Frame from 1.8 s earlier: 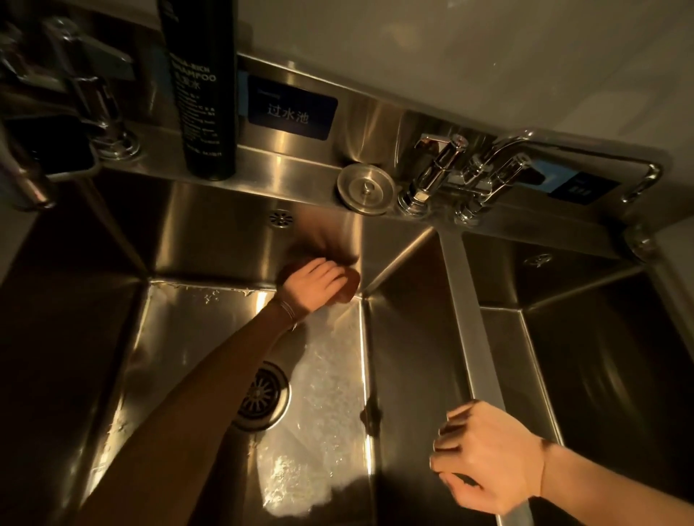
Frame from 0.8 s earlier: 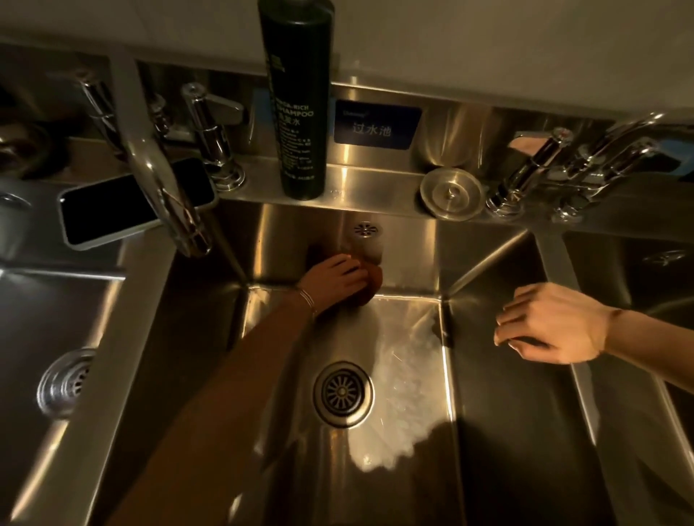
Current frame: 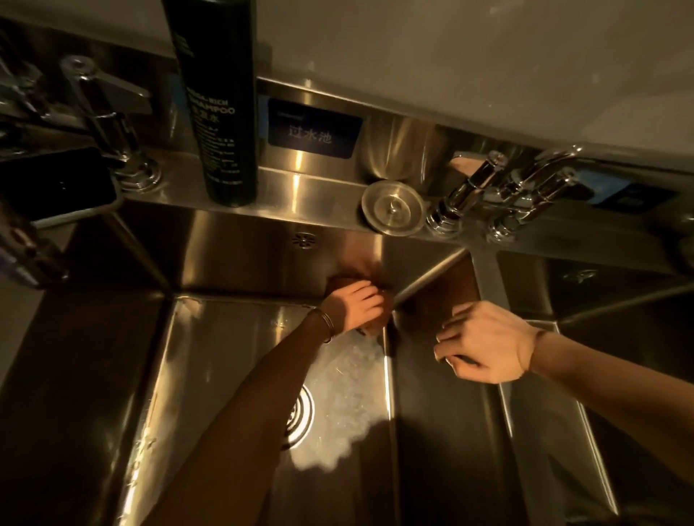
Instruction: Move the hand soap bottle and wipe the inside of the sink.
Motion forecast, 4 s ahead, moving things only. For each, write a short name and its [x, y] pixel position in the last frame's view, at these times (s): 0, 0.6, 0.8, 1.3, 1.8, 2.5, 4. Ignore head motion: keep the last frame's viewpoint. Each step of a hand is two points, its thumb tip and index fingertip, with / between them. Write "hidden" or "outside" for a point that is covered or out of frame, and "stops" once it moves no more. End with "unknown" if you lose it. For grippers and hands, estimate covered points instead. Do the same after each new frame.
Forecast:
reddish-brown cloth: [367, 307] [255, 285] [225, 286] [246, 361] [119, 457] [119, 457] [163, 263]
curved chrome faucet spout: [22, 247] [22, 247] [22, 247] [22, 247] [22, 247] [164, 88] [237, 171]
left hand: [357, 316]/[361, 320] [243, 300]/[256, 293] [219, 304]/[229, 290] [254, 368]/[256, 341] [176, 415]/[187, 380] [226, 161]/[194, 174] [50, 450]/[58, 453]
right hand: [445, 361]/[440, 359] [442, 364]/[431, 359] [425, 366]/[406, 353] [304, 441]/[296, 427] [269, 434]/[254, 417] [262, 416]/[248, 404] [240, 296]/[212, 270]

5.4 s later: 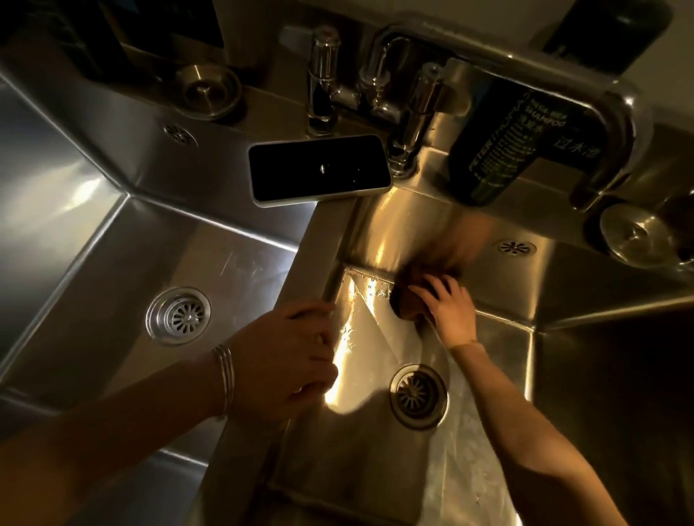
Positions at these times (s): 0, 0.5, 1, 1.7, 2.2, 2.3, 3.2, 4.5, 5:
reddish-brown cloth: [418, 295] [358, 294] [367, 316] [372, 326] [352, 369] [355, 379] [341, 398] [339, 467] [325, 483]
left hand: [332, 385]/[322, 386] [330, 384]/[323, 384] [324, 381]/[319, 384] [328, 370]/[318, 369] [310, 433]/[308, 444] [310, 433]/[307, 450] [317, 445]/[303, 449] outside outside
right hand: [428, 310]/[416, 281] [345, 317]/[351, 288] [359, 338]/[346, 301] [357, 338]/[353, 299] [342, 370]/[325, 347] [350, 382]/[331, 358] [331, 405]/[315, 372] [332, 465]/[300, 454] [307, 473]/[279, 472]

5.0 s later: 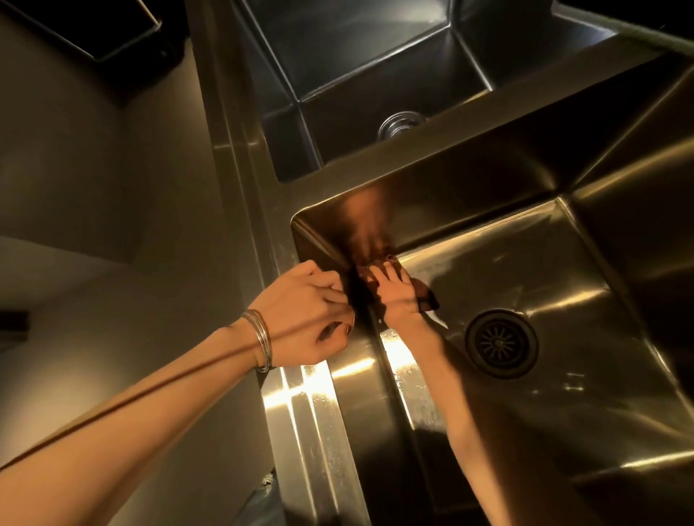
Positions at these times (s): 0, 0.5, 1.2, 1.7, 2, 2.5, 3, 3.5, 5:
reddish-brown cloth: [388, 282] [391, 287] [394, 306] [442, 359] [469, 412] [432, 406] [434, 349] [427, 377] [460, 460]
left hand: [352, 321]/[327, 332] [362, 385]/[343, 392] [365, 408]/[345, 417] [368, 412]/[353, 412] [414, 346]/[417, 331] [434, 317]/[441, 314] [414, 294]/[418, 295] [417, 337]/[422, 380] [434, 451]/[433, 478]
right hand: [379, 290]/[366, 273] [385, 299]/[371, 280] [387, 325]/[372, 311] [429, 365]/[427, 343] [452, 407]/[459, 365] [418, 409]/[461, 382] [390, 347]/[409, 358] [315, 315]/[333, 319] [321, 321]/[311, 324]

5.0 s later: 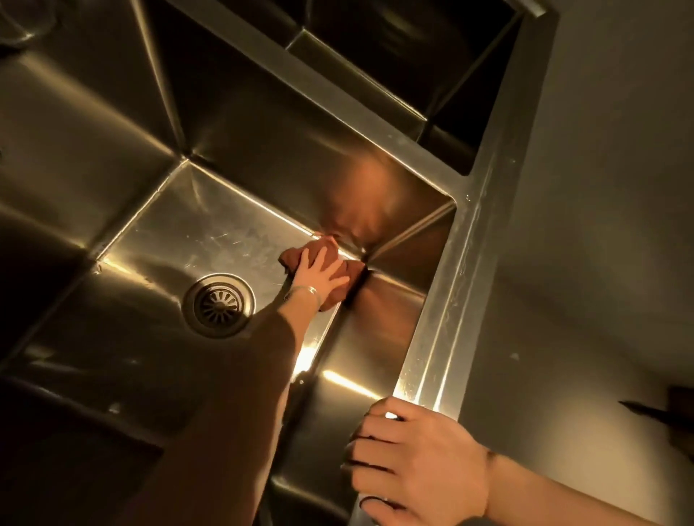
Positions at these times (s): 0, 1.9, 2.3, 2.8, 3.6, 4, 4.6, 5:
reddish-brown cloth: [323, 270] [277, 248] [282, 255] [289, 264] [160, 259] [171, 228] [197, 189] [159, 240]
left hand: [334, 288]/[347, 276] [295, 272]/[299, 243] unknown
right hand: [353, 479]/[361, 482] [383, 393]/[379, 387] [396, 393]/[386, 383] [352, 195]/[357, 191] [360, 197]/[361, 191] [361, 198]/[365, 189] [361, 193]/[368, 183] [362, 193]/[368, 183]

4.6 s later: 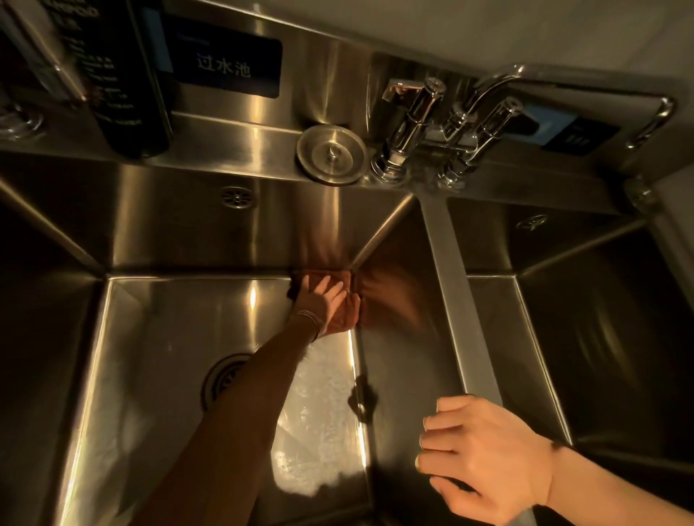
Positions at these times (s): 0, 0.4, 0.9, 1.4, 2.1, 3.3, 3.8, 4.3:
reddish-brown cloth: [327, 300] [268, 304] [208, 321] [308, 343] [320, 375] hidden [152, 445] [144, 414]
left hand: [335, 310]/[346, 289] [272, 311]/[278, 279] [215, 335]/[219, 298] [314, 367]/[328, 332] [323, 406]/[341, 369] unknown
right hand: [428, 482]/[445, 480] [430, 481]/[446, 480] [427, 479]/[438, 479] [430, 485]/[416, 469] [433, 490]/[410, 469] outside [145, 486]/[144, 427] [141, 458]/[115, 443]

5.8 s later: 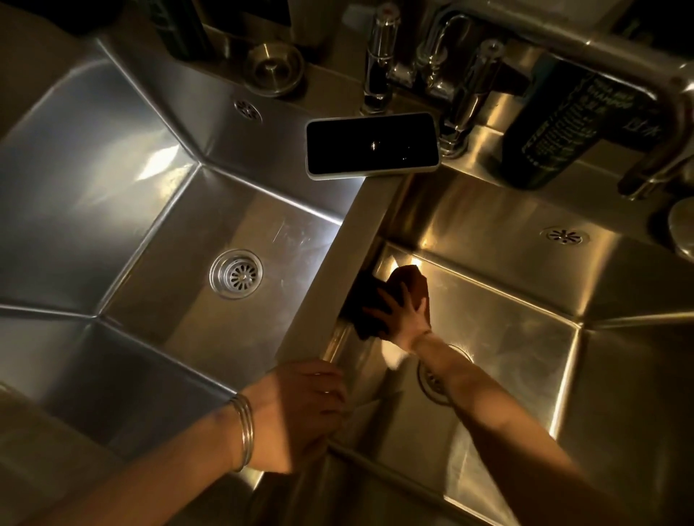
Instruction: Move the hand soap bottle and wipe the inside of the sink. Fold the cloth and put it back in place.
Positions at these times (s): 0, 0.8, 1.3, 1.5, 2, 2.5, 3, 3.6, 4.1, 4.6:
reddish-brown cloth: [390, 303] [493, 320] [462, 465] [437, 475] [386, 461] outside outside outside outside outside
left hand: [331, 439]/[338, 442] [333, 427]/[331, 436] [325, 443]/[316, 437] [302, 453]/[309, 452] [199, 411]/[247, 388] [157, 436]/[203, 404] [145, 492]/[196, 454] outside/[153, 467] outside outside
right hand: [376, 328]/[367, 303] [474, 338]/[467, 312] [442, 467]/[447, 457] [432, 479]/[425, 450] [383, 495]/[377, 421] outside/[200, 518] outside outside outside outside

